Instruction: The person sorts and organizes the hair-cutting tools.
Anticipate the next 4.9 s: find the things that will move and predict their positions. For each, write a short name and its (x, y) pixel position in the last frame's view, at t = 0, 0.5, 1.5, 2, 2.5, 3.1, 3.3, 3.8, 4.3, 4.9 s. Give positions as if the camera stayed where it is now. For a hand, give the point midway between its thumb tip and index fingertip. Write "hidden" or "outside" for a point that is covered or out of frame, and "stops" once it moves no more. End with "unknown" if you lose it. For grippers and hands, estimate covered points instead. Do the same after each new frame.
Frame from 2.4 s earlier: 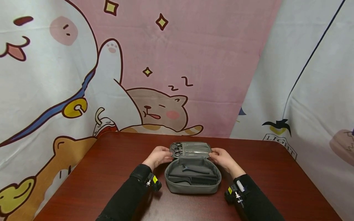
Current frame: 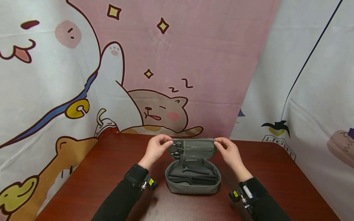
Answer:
grey zippered tool case: (193, 168) (193, 171) (193, 175) (193, 175) (193, 175) (193, 175) (194, 175) (194, 176) (194, 174) (190, 171)
left hand: (174, 142) (174, 152) (172, 176) (172, 180) (172, 181) (179, 181) (184, 180) (190, 182) (187, 179) (179, 166)
right hand: (217, 142) (218, 150) (217, 178) (217, 181) (217, 183) (217, 174) (215, 166) (209, 161) (210, 162) (210, 168)

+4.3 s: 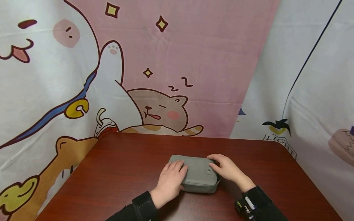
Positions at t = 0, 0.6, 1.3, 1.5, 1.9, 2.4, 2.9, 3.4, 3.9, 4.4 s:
grey zippered tool case: (194, 174) (190, 170) (186, 168) stops
left hand: (187, 179) (179, 165) (177, 159) (178, 157) (178, 156) unknown
right hand: (210, 162) (210, 167) (206, 173) (204, 174) (203, 174) (206, 169) (203, 172) (202, 173) (203, 176) (206, 175)

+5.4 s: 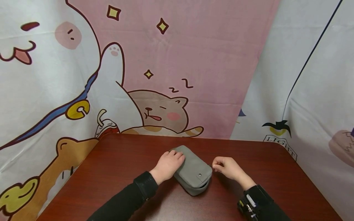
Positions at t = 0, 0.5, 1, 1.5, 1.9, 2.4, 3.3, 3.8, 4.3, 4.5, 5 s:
left hand: (182, 162) (182, 165) (182, 168) (187, 164) (190, 164) stops
right hand: (216, 168) (215, 161) (214, 160) (214, 160) (213, 160) (214, 161) (219, 166) (221, 169) (222, 172) (222, 173) (221, 176)

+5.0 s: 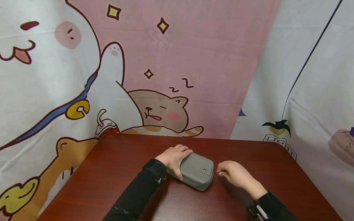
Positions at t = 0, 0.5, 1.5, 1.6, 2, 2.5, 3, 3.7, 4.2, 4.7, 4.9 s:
grey zippered tool case: (190, 169) (190, 169) (190, 169) (190, 169) (190, 169) (192, 164) (193, 162) stops
right hand: (221, 175) (218, 182) (215, 188) (215, 188) (215, 186) (221, 174) (221, 165) (222, 168) (220, 170) (218, 172) (217, 172)

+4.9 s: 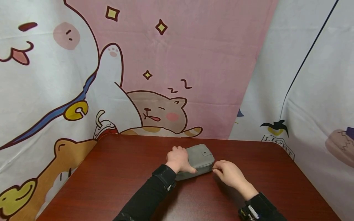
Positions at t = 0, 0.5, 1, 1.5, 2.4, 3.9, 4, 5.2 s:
grey zippered tool case: (192, 161) (192, 161) (193, 162) (192, 162) (193, 164) (198, 172) (198, 172) (200, 167)
left hand: (191, 164) (191, 164) (191, 164) (191, 165) (191, 165) (196, 170) (196, 170) (193, 166)
right hand: (216, 172) (213, 172) (207, 174) (203, 176) (205, 172) (201, 170) (201, 170) (205, 166)

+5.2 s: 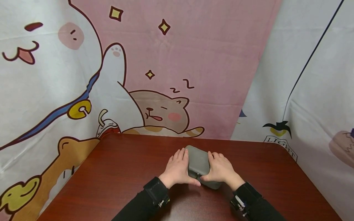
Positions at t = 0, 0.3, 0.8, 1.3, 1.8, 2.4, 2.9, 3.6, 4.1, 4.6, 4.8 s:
left hand: (195, 166) (193, 167) (188, 170) (195, 180) (198, 180) (198, 179) (196, 179) (193, 177) (191, 176) (189, 174) (189, 174)

